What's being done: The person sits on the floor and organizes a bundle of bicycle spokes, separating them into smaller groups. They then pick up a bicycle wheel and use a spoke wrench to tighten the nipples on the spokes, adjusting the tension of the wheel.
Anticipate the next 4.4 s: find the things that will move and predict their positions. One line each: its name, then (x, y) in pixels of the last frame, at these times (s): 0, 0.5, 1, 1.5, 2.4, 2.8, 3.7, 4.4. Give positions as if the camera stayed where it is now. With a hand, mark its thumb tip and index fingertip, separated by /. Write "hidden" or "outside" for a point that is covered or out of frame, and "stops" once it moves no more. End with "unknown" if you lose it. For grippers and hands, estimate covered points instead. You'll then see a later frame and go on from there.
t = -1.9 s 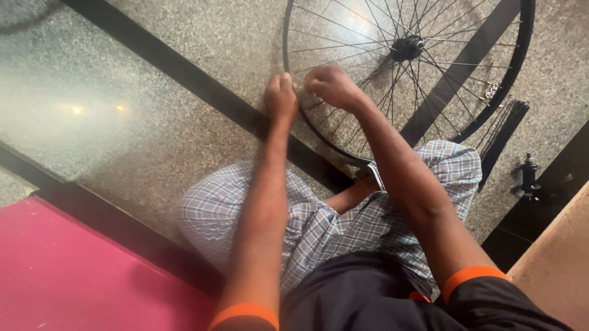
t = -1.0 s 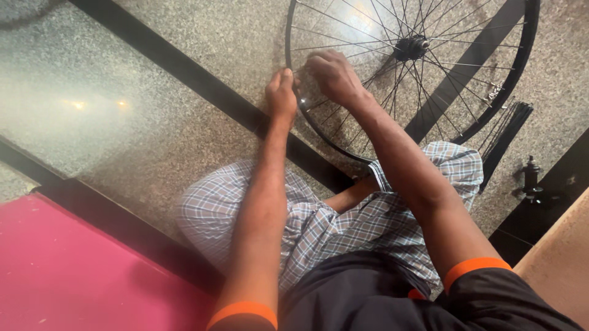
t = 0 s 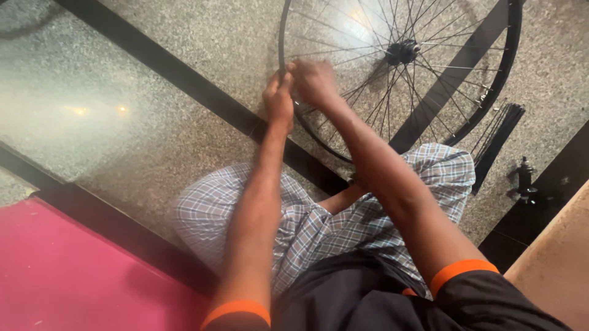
black spoked bicycle wheel: (400, 52) (397, 47) (394, 48) (389, 50) (390, 46) (388, 46) (389, 51) (391, 52)
small round silver spoke wrench: hidden hidden hidden hidden (296, 101) (297, 98) (290, 80) (296, 101)
left hand: (287, 74)/(291, 65) (283, 70)/(288, 64) (276, 70)/(286, 71) (281, 70)/(278, 73) (288, 71)/(280, 69) (284, 71)/(281, 73) (280, 72)/(282, 78) (282, 75)/(285, 83)
right hand: (290, 74)/(295, 77) (289, 82)/(287, 69) (286, 67)/(291, 69) (289, 86)/(292, 84) (294, 78)/(298, 81) (292, 83)/(295, 82) (290, 85)/(292, 81) (291, 91)/(296, 87)

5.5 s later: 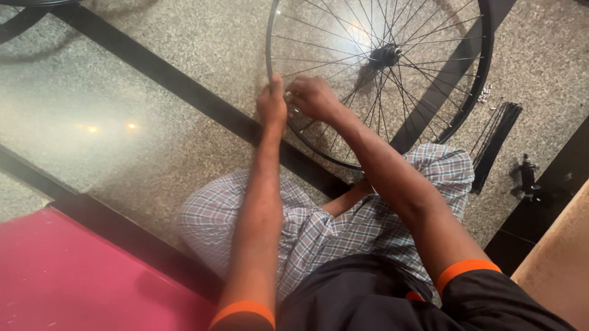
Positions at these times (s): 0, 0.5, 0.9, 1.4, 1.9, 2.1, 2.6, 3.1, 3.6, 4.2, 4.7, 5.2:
black spoked bicycle wheel: (384, 56) (386, 59) (386, 58) (390, 58) (390, 57) (389, 57) (388, 56) (388, 55) (389, 55) (387, 67) (389, 69) (391, 62)
left hand: (275, 77)/(284, 87) (272, 75)/(285, 87) (273, 75)/(283, 85) (277, 75)/(283, 85) (276, 74)/(284, 87) (276, 75)/(285, 87) (276, 71)/(286, 88) (276, 70)/(285, 90) (278, 71)/(288, 87) (281, 80)/(282, 75) (279, 95)/(279, 96) (279, 110)/(282, 104)
right hand: (287, 100)/(289, 96) (289, 94)/(290, 94) (289, 104)/(287, 96) (291, 99)/(294, 94) (288, 95)/(294, 99) (295, 105)/(291, 97) (292, 105)/(290, 97) (295, 102)/(291, 90) (293, 105)/(290, 91) (300, 111)/(299, 104) (296, 109)/(294, 98) (287, 99)/(295, 96)

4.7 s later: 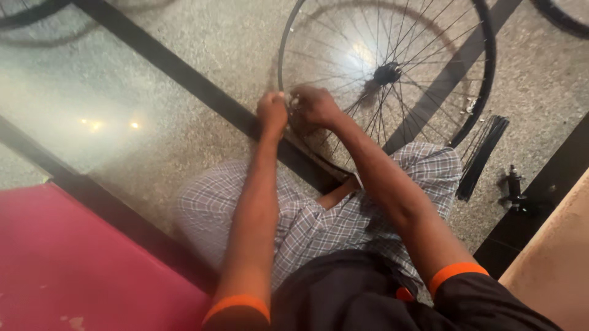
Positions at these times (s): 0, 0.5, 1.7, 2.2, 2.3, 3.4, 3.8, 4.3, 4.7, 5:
left hand: (281, 92)/(281, 94) (280, 107)/(284, 101) (284, 105)/(285, 99) (286, 104)/(287, 98) (286, 105)/(287, 99) (287, 103)/(288, 99) (287, 102)/(288, 97) (287, 103)/(287, 97) (286, 104)/(287, 97) (283, 103)/(280, 109)
right hand: (297, 105)/(295, 95) (288, 96)/(296, 94) (298, 107)/(296, 96) (296, 100)/(298, 101) (297, 105)/(296, 102) (295, 101)/(294, 99) (301, 106)/(293, 93) (296, 93)/(295, 92) (298, 101)/(300, 102) (307, 84)/(307, 84)

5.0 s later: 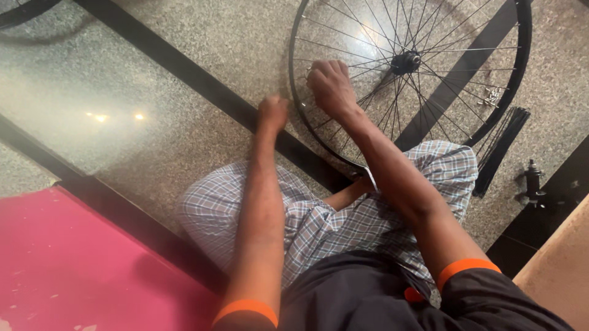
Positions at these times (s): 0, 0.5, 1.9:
left hand: (288, 100)/(285, 106) (285, 82)/(284, 83) (277, 81)/(292, 81)
right hand: (313, 80)/(312, 80) (297, 81)/(297, 87) (291, 115)/(293, 108)

